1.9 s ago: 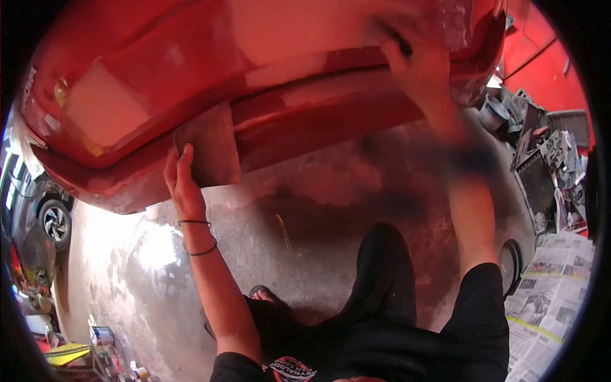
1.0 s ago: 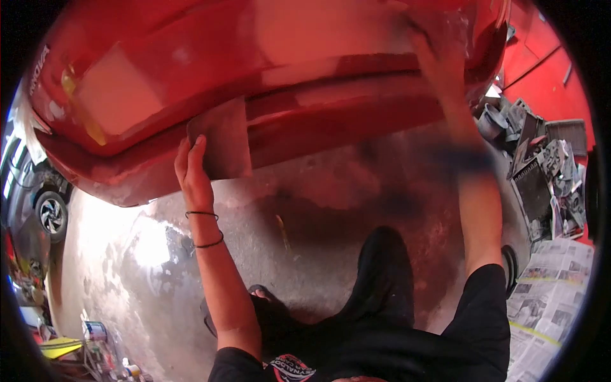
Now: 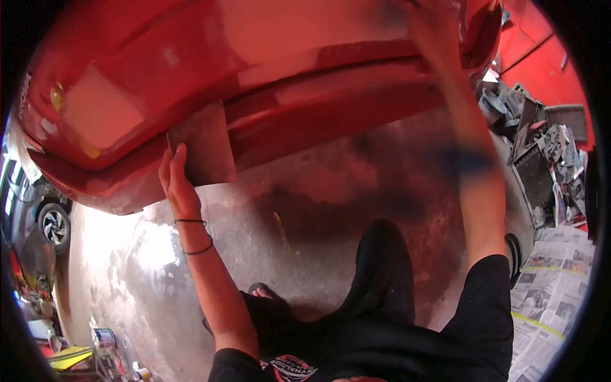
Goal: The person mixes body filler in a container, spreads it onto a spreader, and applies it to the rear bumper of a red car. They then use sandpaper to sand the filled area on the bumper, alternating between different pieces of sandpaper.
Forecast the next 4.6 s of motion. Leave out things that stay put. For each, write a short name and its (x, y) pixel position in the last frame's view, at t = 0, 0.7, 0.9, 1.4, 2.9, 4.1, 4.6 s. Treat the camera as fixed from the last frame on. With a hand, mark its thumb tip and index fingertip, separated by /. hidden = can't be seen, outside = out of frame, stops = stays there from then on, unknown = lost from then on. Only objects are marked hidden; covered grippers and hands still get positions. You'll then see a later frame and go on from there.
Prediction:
flat metal spreader: (204, 145) (203, 146) (202, 146) (203, 146) (202, 147) (302, 205) (327, 223)
red plastic spreader: (406, 10) (389, 20) (367, 64) (357, 63) (422, 18) (338, 238) (387, 212)
left hand: (179, 149)/(175, 141) (177, 150)/(174, 142) (177, 149)/(172, 142) (179, 151)/(176, 143) (174, 150)/(174, 141) (299, 210)/(305, 200) (308, 212)/(311, 201)
right hand: (404, 6)/outside (380, 24)/(376, 2) (357, 72)/(357, 50) (346, 69)/(349, 48) (413, 18)/outside (340, 274)/(323, 267) (383, 238)/(373, 221)

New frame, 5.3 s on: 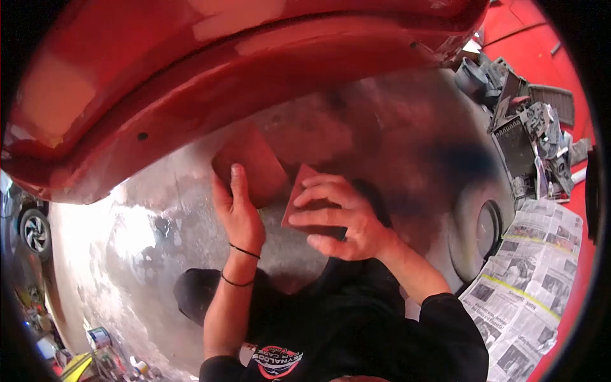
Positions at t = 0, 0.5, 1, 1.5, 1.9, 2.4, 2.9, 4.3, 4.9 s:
flat metal spreader: (251, 169) (288, 180) (276, 169) (251, 175) (182, 161) (249, 158) (249, 160) (239, 160) (238, 162)
red plastic spreader: (311, 202) (347, 174) (314, 192) (315, 178) (300, 173) hidden outside outside hidden
left hand: (234, 168)/(228, 153) (271, 174)/(269, 159) (272, 175)/(264, 156) (227, 166)/(230, 151) (172, 175)/(163, 157) (251, 174)/(241, 156) (253, 173)/(244, 157) (243, 169)/(236, 152) (243, 170)/(236, 154)
right hand: (316, 235)/(296, 219) (342, 205)/(333, 186) (318, 222)/(301, 205) (317, 194)/(303, 174) (302, 200)/(288, 179) unknown

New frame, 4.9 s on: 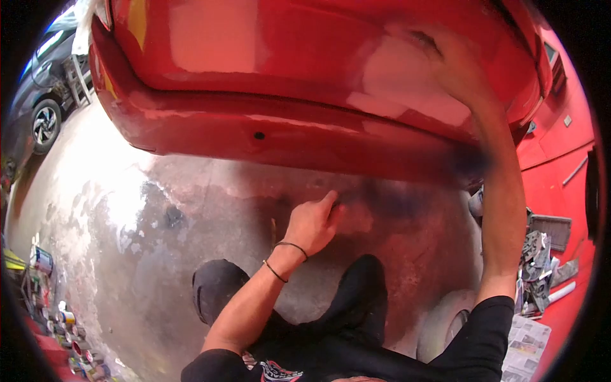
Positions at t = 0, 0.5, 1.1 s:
red plastic spreader: (423, 40) (428, 54) (435, 44)
right hand: (422, 45)/(408, 26) (433, 57)/(421, 35) (440, 51)/(428, 31)

